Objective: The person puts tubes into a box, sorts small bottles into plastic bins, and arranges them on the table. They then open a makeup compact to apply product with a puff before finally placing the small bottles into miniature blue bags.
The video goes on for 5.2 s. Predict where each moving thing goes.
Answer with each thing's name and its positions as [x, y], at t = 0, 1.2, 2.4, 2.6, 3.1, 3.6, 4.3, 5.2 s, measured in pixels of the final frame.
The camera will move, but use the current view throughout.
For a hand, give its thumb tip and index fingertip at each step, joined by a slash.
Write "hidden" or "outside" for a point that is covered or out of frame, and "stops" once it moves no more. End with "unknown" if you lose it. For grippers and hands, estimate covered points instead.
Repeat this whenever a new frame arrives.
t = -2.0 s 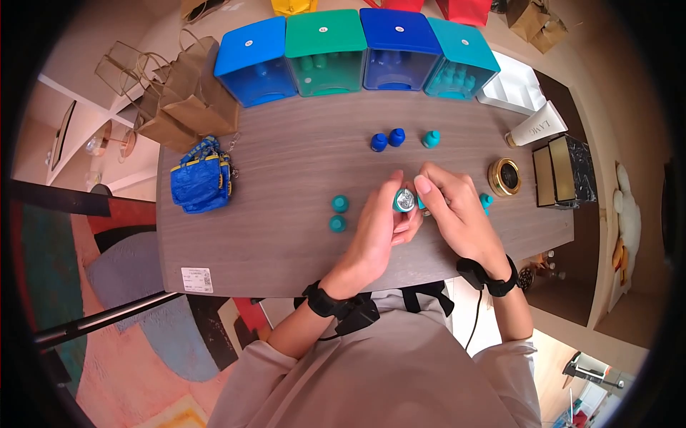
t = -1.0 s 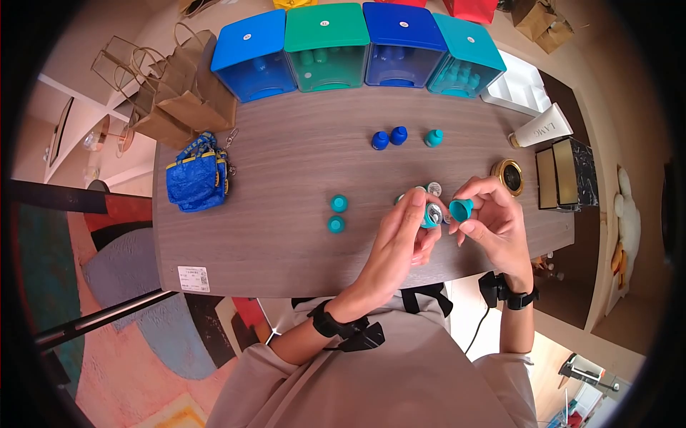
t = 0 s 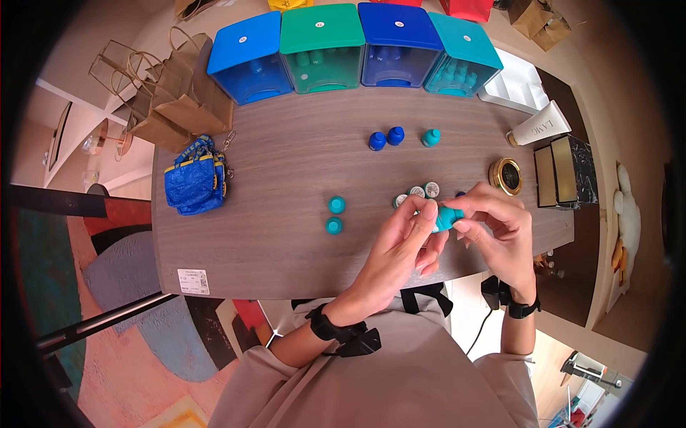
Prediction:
small teal bottle with foil top: [437, 218] [433, 226] [416, 138] stops
teal bottle cap: [450, 217] [446, 227] [418, 134] stops
small teal bottle with foil top: [337, 204] [337, 204] [337, 204] [340, 208] [385, 236] [445, 233] [424, 249] [419, 241]
teal bottle cap: [337, 203] [337, 203] [337, 203] [352, 210] [401, 233] [455, 236] hidden [435, 241]
small teal bottle with foil top: [333, 226] [333, 226] [331, 219] [330, 216] [325, 214] stops
teal bottle cap: [333, 226] [333, 226] [332, 219] [330, 216] [324, 214] stops
left hand: [426, 199]/[441, 221] [423, 205]/[444, 219] [344, 221]/[332, 200] [341, 220]/[332, 201] [370, 234]/[371, 224] [430, 211]/[440, 246] [428, 211]/[417, 258] [413, 207]/[431, 244]
right hand: [451, 229]/[447, 204] [440, 240]/[443, 216] [415, 153]/[404, 129] [370, 216]/[350, 197] [382, 253]/[390, 213] [418, 237]/[440, 227] [420, 227]/[436, 235] [428, 250]/[435, 233]

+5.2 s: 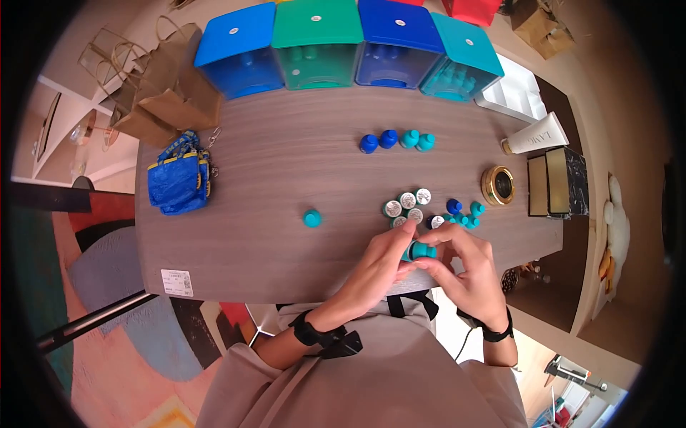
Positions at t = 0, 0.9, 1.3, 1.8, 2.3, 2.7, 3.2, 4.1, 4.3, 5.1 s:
small teal bottle with foil top: [408, 251] [367, 244] [366, 218] stops
teal bottle cap: [426, 251] [483, 222] stops
small teal bottle with foil top: [312, 218] [312, 218] [312, 218] [311, 243] [432, 280] [424, 278] [415, 275] [358, 263] [358, 258] [393, 261]
teal bottle cap: [312, 218] [312, 218] [312, 218] [317, 245] hidden hidden hidden [468, 254] [481, 238] [475, 232]
left hand: [404, 216]/[420, 253] [384, 249]/[377, 238] [374, 238]/[368, 215] [283, 256]/[297, 252] [427, 246]/[434, 283] [424, 233]/[425, 270] [423, 245]/[405, 286] [378, 258]/[376, 268] [360, 236]/[365, 267] [388, 254]/[386, 248]
right hand: [418, 261]/[425, 243] [492, 223]/[495, 217] [391, 239]/[393, 223] [325, 256]/[320, 240] [428, 264]/[443, 270] [419, 247]/[430, 257] [415, 256]/[432, 268] [471, 250]/[474, 256] [480, 238]/[490, 246] [398, 268]/[401, 246]

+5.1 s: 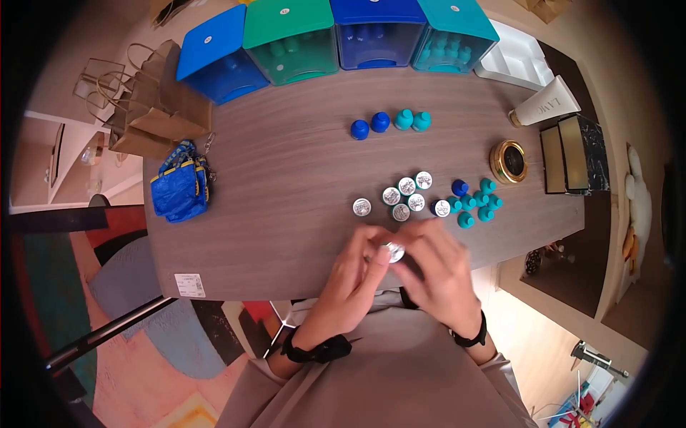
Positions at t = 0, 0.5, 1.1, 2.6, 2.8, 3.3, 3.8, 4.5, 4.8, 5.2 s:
small teal bottle with foil top: [361, 207] hidden hidden [345, 233] stops
small teal bottle with foil top: [392, 253] [437, 181] hidden [378, 223] [377, 225] [382, 238] [383, 240] [384, 225] stops
small teal bottle with foil top: [391, 196] [391, 196] hidden [351, 205] [347, 204] [338, 204] stops
small teal bottle with foil top: [406, 186] [406, 186] hidden [361, 190] [361, 191] [351, 192] stops
small teal bottle with foil top: [423, 180] [423, 180] hidden [382, 201] [383, 201] [369, 204] [370, 203] [374, 207] stops
small teal bottle with foil top: [401, 212] [401, 212] hidden [358, 227] [359, 228] [368, 227] [368, 230] [369, 240] stops
small teal bottle with foil top: [416, 202] [416, 202] hidden [366, 210] [366, 211] [356, 210] [355, 216] [361, 221] stops
left hand: [384, 246]/[385, 239] [412, 234]/[385, 163] [380, 227]/[374, 163] [376, 239]/[365, 168] [345, 256]/[330, 178] [349, 238]/[352, 178] [366, 249]/[329, 177] [382, 241]/[372, 182] [389, 233]/[379, 180] [386, 233]/[378, 178]
right hand: [397, 260]/[396, 237] [441, 197]/[440, 173] [392, 220]/[375, 178] [378, 232]/[384, 188] [366, 238]/[383, 190] [357, 234]/[364, 189] [379, 244]/[386, 199] [390, 240]/[382, 206] [394, 237]/[385, 206] [394, 236]/[386, 205]

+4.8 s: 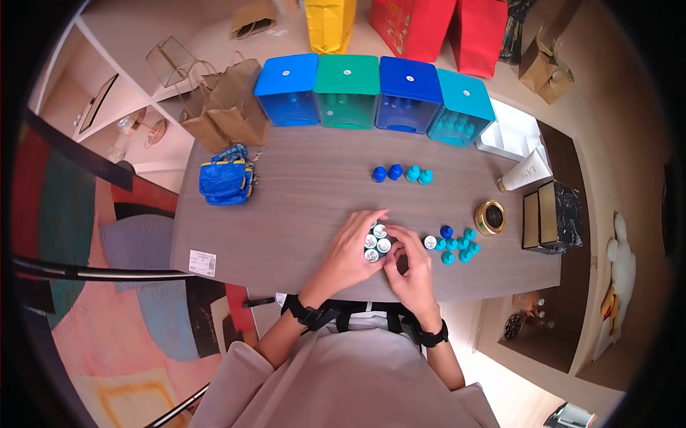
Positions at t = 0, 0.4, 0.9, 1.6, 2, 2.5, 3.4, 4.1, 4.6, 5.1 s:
small dark blue bottle with foil top: [430, 242] [430, 242] [430, 242] [422, 247] [406, 247] [372, 238] [370, 239] [371, 238] [371, 238] [369, 231]
left hand: [386, 254]/[387, 210] [384, 254]/[386, 209] [384, 256]/[390, 219] [360, 267]/[358, 211] [357, 260]/[359, 211] [358, 254]/[359, 212] [369, 261]/[369, 204] [368, 264]/[362, 208] [365, 266]/[356, 212] [361, 255]/[358, 210]
right hand: [389, 257]/[388, 230] [389, 256]/[389, 230] [398, 259]/[399, 240] [420, 258]/[422, 237] [406, 258]/[410, 236] [373, 250]/[375, 227] [368, 251]/[376, 229] [380, 259]/[392, 227] [378, 263]/[387, 227] [378, 254]/[385, 220]

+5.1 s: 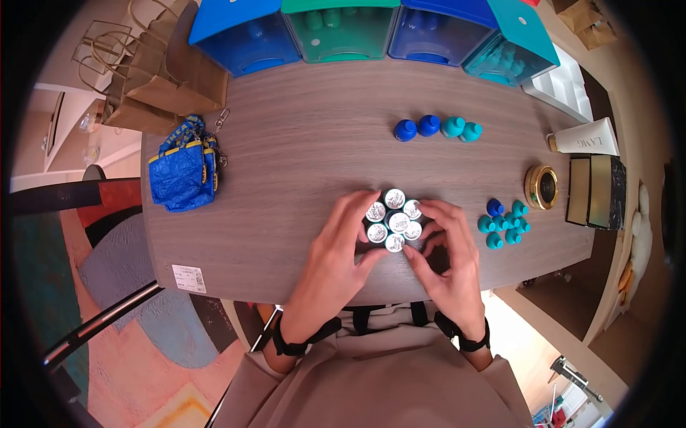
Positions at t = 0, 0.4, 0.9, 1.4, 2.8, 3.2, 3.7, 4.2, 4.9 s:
dark blue bottle cap: [495, 207] [495, 207] [495, 207] [495, 207] [417, 203] [409, 209] [393, 217] stops
right hand: [410, 250]/[421, 206] [406, 245]/[417, 201] [397, 236]/[400, 205] [397, 236]/[403, 202] [428, 217]/[428, 199] [419, 222]/[416, 202] [404, 230]/[398, 211] [402, 232]/[398, 211] [425, 246]/[425, 219]

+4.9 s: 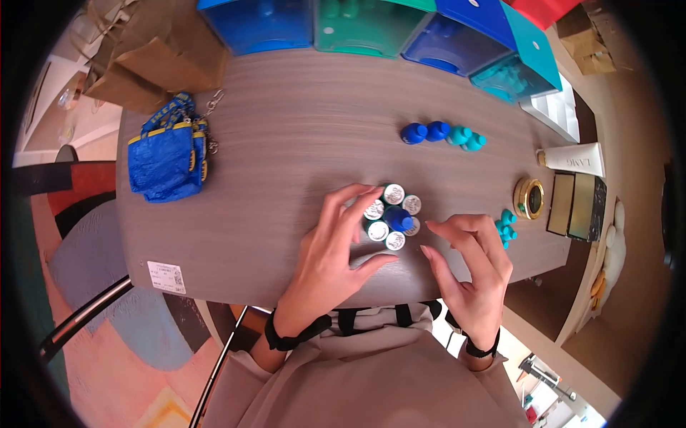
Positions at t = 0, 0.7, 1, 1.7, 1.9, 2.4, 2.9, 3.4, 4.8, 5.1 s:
teal bottle cap: [511, 234] [511, 234] [509, 241] [459, 254] [443, 244] [445, 225] [419, 206] [416, 208] [408, 203] [408, 203]
teal bottle cap: hidden [475, 233] [471, 231] [427, 225] [411, 223] [365, 217] [370, 213] [371, 212] [365, 209] [365, 209]
left hand: [392, 260]/[380, 192] [457, 271]/[477, 243] [455, 254]/[481, 227] [427, 283]/[428, 276] [412, 295]/[422, 283] [372, 228]/[371, 216] [376, 224]/[368, 216] [379, 224]/[371, 198] [465, 279]/[486, 259] [464, 264]/[486, 239]
right hand: [430, 251]/[436, 225] [511, 243]/[510, 227] [505, 249]/[508, 235] [454, 262]/[461, 244] [438, 252]/[442, 236] [437, 240]/[449, 233] [423, 221]/[429, 197] [422, 223]/[426, 195] [509, 238]/[509, 221] [510, 239]/[511, 220]

